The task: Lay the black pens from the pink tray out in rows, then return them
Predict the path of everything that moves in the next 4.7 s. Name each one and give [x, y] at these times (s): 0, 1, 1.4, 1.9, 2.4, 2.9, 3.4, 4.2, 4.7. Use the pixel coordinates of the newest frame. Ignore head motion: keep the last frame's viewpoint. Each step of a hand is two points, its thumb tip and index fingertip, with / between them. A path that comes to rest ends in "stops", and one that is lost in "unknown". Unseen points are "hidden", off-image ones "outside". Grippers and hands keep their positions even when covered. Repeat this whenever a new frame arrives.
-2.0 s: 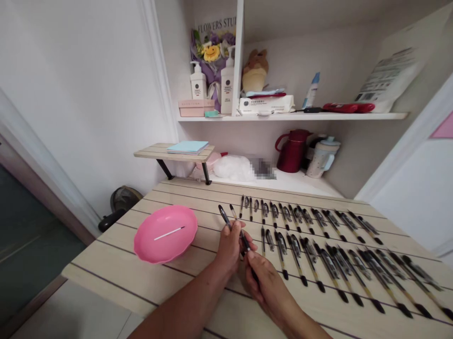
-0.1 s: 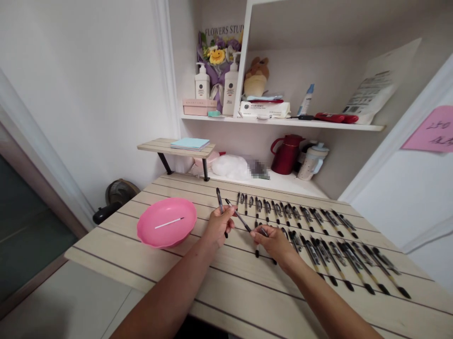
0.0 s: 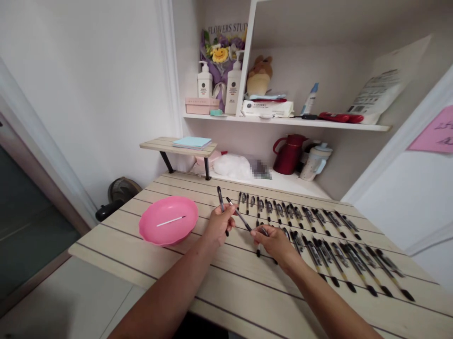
black pen: [244, 222] [267, 208] [265, 225] [256, 228] [254, 250] [236, 232] [231, 228] stops
black pen: [223, 210] [223, 221] [219, 217] stops
clear and black pen cap: hidden hidden hidden hidden [272, 248] [271, 222] [254, 212] [251, 209] [254, 219]
clear and black pen cap: [220, 195] [229, 214] [223, 212] stops
left hand: [236, 206]/[236, 208] [223, 221]/[223, 220] [217, 227]/[221, 219] [223, 227]/[224, 212] [253, 256]/[254, 255] [245, 229]/[243, 233] [239, 226]/[237, 231] [238, 222]/[236, 229] [239, 222]/[237, 229]
right hand: [252, 232]/[255, 240] [279, 223]/[280, 227] [274, 234]/[274, 239] [271, 241]/[271, 244] [264, 251]/[265, 254] [269, 216]/[270, 220] [252, 210]/[254, 212] [254, 215]/[250, 212] [257, 216]/[253, 214]

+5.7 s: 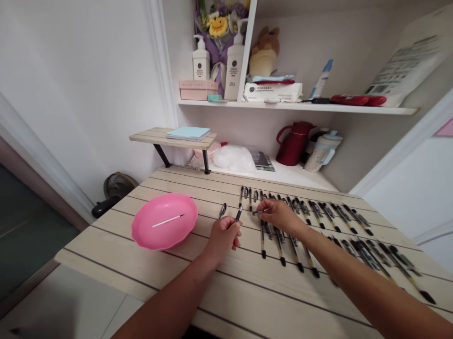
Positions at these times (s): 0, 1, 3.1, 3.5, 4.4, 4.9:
black pen: [234, 226] [235, 228] [250, 239] [250, 238] [238, 245] [238, 245]
clear and black pen cap: [258, 213] [253, 223] stops
left hand: [243, 223]/[240, 230] [243, 225]/[240, 232] [256, 237]/[258, 245] [256, 237]/[258, 245] [247, 230]/[249, 234] [245, 227]/[247, 233]
right hand: [261, 217]/[259, 214] [259, 228]/[253, 220] [262, 225]/[254, 221] [262, 225]/[255, 224] [270, 218]/[267, 214] [263, 229]/[255, 230]

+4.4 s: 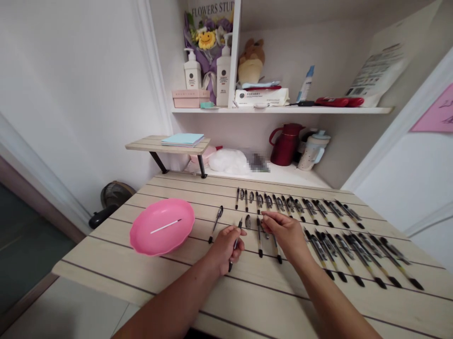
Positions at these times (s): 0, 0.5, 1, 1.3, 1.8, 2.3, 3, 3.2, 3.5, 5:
black pen: [235, 246] [232, 246] [235, 246] [235, 246] [233, 244] [232, 243] [231, 243] [230, 243] [230, 243] [245, 230]
left hand: [242, 231]/[245, 235] [241, 229]/[243, 234] [242, 235]/[247, 238] [243, 233]/[246, 236] [239, 229]/[242, 233] [238, 228]/[240, 232] [237, 227]/[240, 232] [237, 228]/[241, 232] [237, 228]/[241, 232] [243, 219]/[243, 217]
right hand: [264, 218]/[262, 214] [258, 229]/[251, 231] [261, 277]/[256, 281] [263, 265]/[258, 264] [257, 245]/[248, 244] [256, 252]/[249, 254] [254, 243]/[257, 252] [252, 235]/[255, 242] [252, 232]/[255, 239] [282, 274]/[281, 281]

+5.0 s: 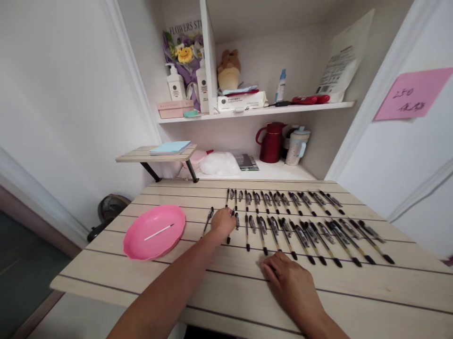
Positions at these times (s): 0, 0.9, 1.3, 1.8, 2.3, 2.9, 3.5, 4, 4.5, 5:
black pen: [207, 222] [207, 222] [207, 222] [209, 220] [210, 219] [245, 244] [224, 241] [212, 234] [210, 228] [211, 229]
clear and black pen cap: [210, 214] [210, 214] [210, 214] [212, 213] [215, 212] [255, 238] [257, 222] [238, 203] [233, 210] [228, 216]
left hand: [232, 218]/[233, 216] [234, 221]/[235, 218] [235, 221]/[236, 218] [225, 215]/[225, 212] [212, 224]/[213, 221] [247, 248]/[255, 254] [230, 236]/[231, 233] [218, 228]/[217, 225] stops
right hand: [266, 264]/[267, 271] [267, 264]/[268, 272] [267, 264]/[269, 272] [268, 264]/[269, 272] [266, 262]/[267, 271] [256, 224]/[254, 233] [259, 217]/[259, 215] [235, 208]/[237, 204] [228, 217]/[230, 215] [233, 210]/[233, 212]

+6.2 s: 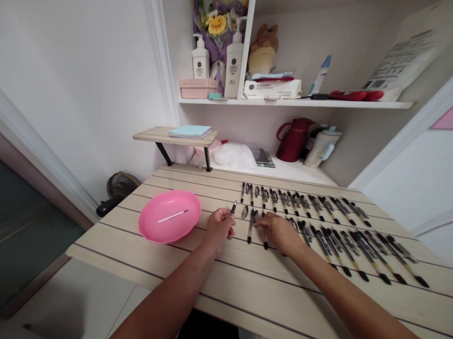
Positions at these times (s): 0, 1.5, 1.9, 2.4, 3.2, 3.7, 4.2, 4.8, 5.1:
black pen: [229, 218] [235, 223] [241, 225] [241, 225] [243, 224] [233, 232] [230, 229] stops
left hand: [235, 219]/[233, 216] [240, 222]/[239, 220] [246, 227]/[243, 226] [247, 224]/[247, 227] [247, 224]/[247, 228] [240, 219]/[241, 222] [236, 215]/[236, 218] stops
right hand: [266, 226]/[255, 227] [252, 242]/[252, 245] [250, 210]/[252, 218] [250, 210]/[251, 217] [252, 209]/[250, 213] [257, 209]/[259, 208] [244, 223]/[240, 226] [245, 223]/[242, 224] [251, 235]/[246, 237]

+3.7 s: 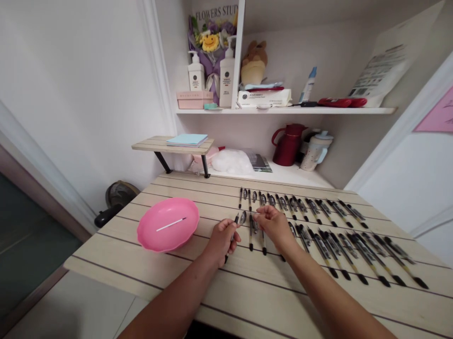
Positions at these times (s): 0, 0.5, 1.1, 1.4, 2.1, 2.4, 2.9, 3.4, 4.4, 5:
left hand: [238, 225]/[239, 228] [233, 221]/[234, 224] [232, 221]/[234, 224] [233, 223]/[232, 226] [233, 223]/[234, 222] [236, 225]/[236, 222] [237, 227]/[237, 225] [237, 226]/[237, 226] [235, 223]/[233, 222] [233, 225]/[229, 224]
right hand: [254, 215]/[256, 214] [242, 229]/[239, 232] [243, 229]/[241, 230] [249, 241]/[245, 244] [245, 227]/[248, 230] [245, 229]/[248, 232] [244, 227]/[248, 230] [244, 226]/[248, 229] [272, 276]/[271, 283] [274, 279]/[271, 284]

